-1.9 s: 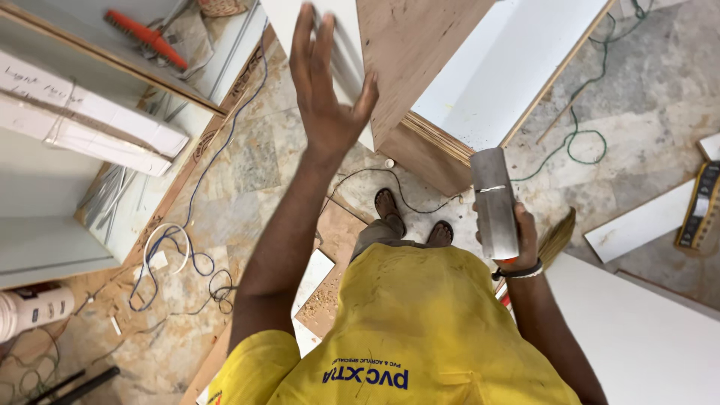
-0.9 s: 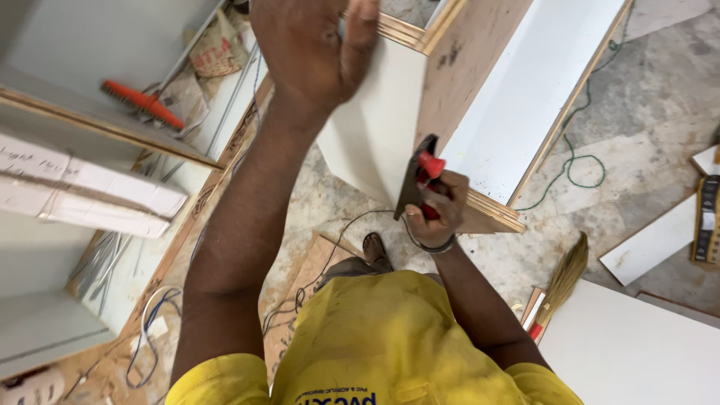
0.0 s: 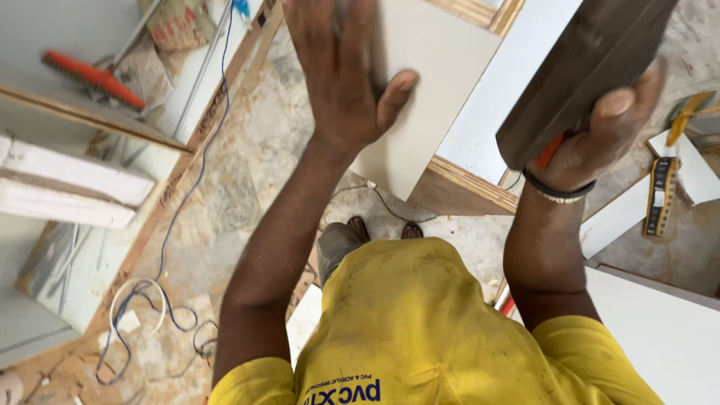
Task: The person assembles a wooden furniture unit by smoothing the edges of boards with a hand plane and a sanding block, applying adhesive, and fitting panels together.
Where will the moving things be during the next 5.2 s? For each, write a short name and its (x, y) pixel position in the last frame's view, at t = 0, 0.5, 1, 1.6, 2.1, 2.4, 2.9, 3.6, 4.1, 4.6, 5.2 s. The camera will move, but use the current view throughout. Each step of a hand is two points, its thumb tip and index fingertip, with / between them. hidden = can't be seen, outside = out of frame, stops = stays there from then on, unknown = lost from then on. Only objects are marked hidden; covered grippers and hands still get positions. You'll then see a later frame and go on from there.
red and black hand plane: (585, 77) (526, 157) (545, 144) (493, 139) (493, 168) (496, 172) (494, 159) (491, 139) stops
left hand: (410, 70)/outside (341, 117)/(313, 93) (339, 153)/(326, 138) (362, 175)/(366, 173) (397, 190)/(410, 202) (398, 194)/(411, 207) (385, 190)/(389, 194) (535, 186)/(522, 187) outside (697, 46)/(676, 37) outside
right hand: (615, 105)/(592, 66) (560, 161)/(526, 148) (542, 146)/(538, 135) (485, 152)/(497, 135) (479, 158)/(481, 143) (479, 155)/(481, 145) (485, 141)/(488, 128) (586, 186)/(587, 176) (714, 228)/(707, 220) (701, 148)/(690, 143) outside/(595, 11)

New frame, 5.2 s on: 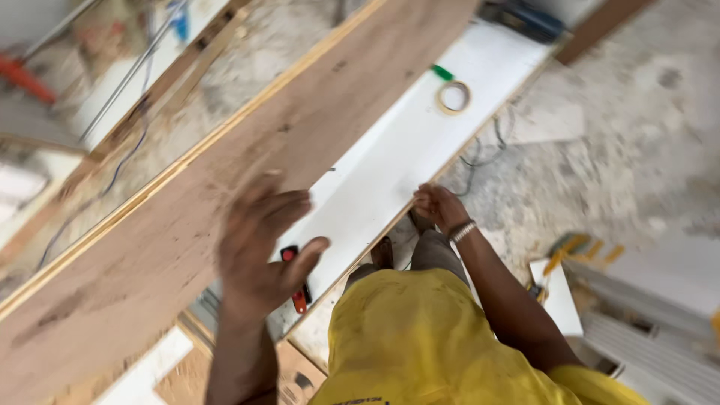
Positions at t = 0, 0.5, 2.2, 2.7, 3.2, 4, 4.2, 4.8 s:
long plywood panel assembly with white ends: (248, 158) (255, 154) outside outside outside outside outside outside
left hand: (336, 228)/(306, 192) (249, 155)/(193, 155) outside outside outside outside outside outside
right hand: (433, 180)/(420, 185) (387, 77)/(355, 80) unknown

